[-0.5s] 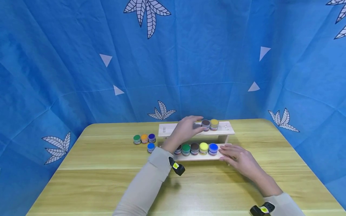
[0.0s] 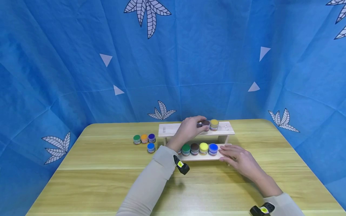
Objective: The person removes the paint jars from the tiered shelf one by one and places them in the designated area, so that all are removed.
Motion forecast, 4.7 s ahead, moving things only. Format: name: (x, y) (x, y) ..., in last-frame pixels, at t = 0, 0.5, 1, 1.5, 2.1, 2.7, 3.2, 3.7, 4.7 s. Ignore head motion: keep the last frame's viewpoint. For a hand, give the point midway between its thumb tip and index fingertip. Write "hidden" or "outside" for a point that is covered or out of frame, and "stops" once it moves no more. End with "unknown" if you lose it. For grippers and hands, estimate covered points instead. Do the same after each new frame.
dark brown paint jar: (205, 125) (197, 124) (183, 127) (168, 130) (154, 134) (146, 138) (142, 141) (140, 143) (142, 147)
left hand: (209, 123) (200, 122) (187, 125) (172, 128) (158, 131) (150, 136) (146, 139) (144, 141) (145, 145)

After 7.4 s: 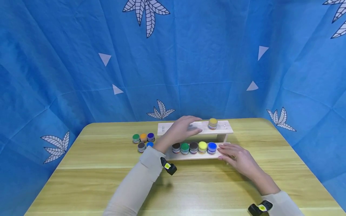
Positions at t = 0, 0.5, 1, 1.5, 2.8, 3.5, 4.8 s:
ochre yellow paint jar: (212, 124) (212, 124) (213, 123) (211, 123) (178, 126) (156, 130) (132, 142)
left hand: (202, 125) (213, 122) (217, 121) (214, 121) (183, 125) (160, 127) (136, 139)

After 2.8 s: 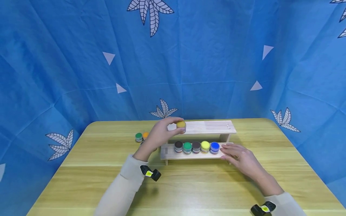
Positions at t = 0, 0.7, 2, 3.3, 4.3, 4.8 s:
ochre yellow paint jar: (181, 126) (159, 130) (135, 140) (136, 145) hidden hidden
left hand: (186, 125) (163, 127) (139, 138) (140, 143) (147, 137) (165, 139)

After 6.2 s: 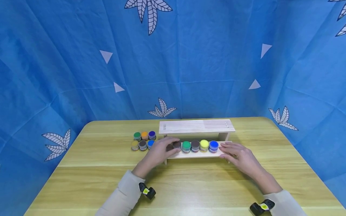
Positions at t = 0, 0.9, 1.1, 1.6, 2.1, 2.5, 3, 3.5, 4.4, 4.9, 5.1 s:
dark brown paint jar: (177, 146) (162, 146) (158, 146) (151, 145) (150, 150) (151, 154) stops
left hand: (181, 144) (166, 145) (163, 145) (154, 144) (154, 149) (156, 153) (156, 155) (155, 155) (168, 146) (181, 145) (185, 144)

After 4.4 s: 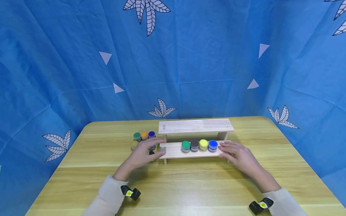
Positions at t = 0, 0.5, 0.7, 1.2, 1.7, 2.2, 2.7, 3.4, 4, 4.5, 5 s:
green paint jar: (185, 146) (185, 146) (185, 146) (186, 147) (183, 150) (169, 151) (155, 149) (142, 148) (140, 153) (140, 157) (140, 157)
left hand: (167, 146) (180, 145) (185, 144) (189, 144) (186, 147) (173, 149) (159, 147) (146, 146) (144, 150) (145, 154) (145, 154)

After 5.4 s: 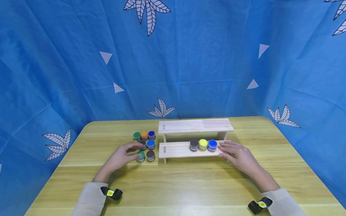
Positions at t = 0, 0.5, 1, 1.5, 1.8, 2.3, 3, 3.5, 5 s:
dark brown paint jar: (194, 145) (194, 145) (194, 145) (194, 145) (194, 145) (194, 144) (186, 147) (172, 149) (130, 151)
left hand: (145, 150) (155, 145) (173, 146) (186, 143) (192, 142) (197, 142) (190, 145) (175, 146) (134, 147)

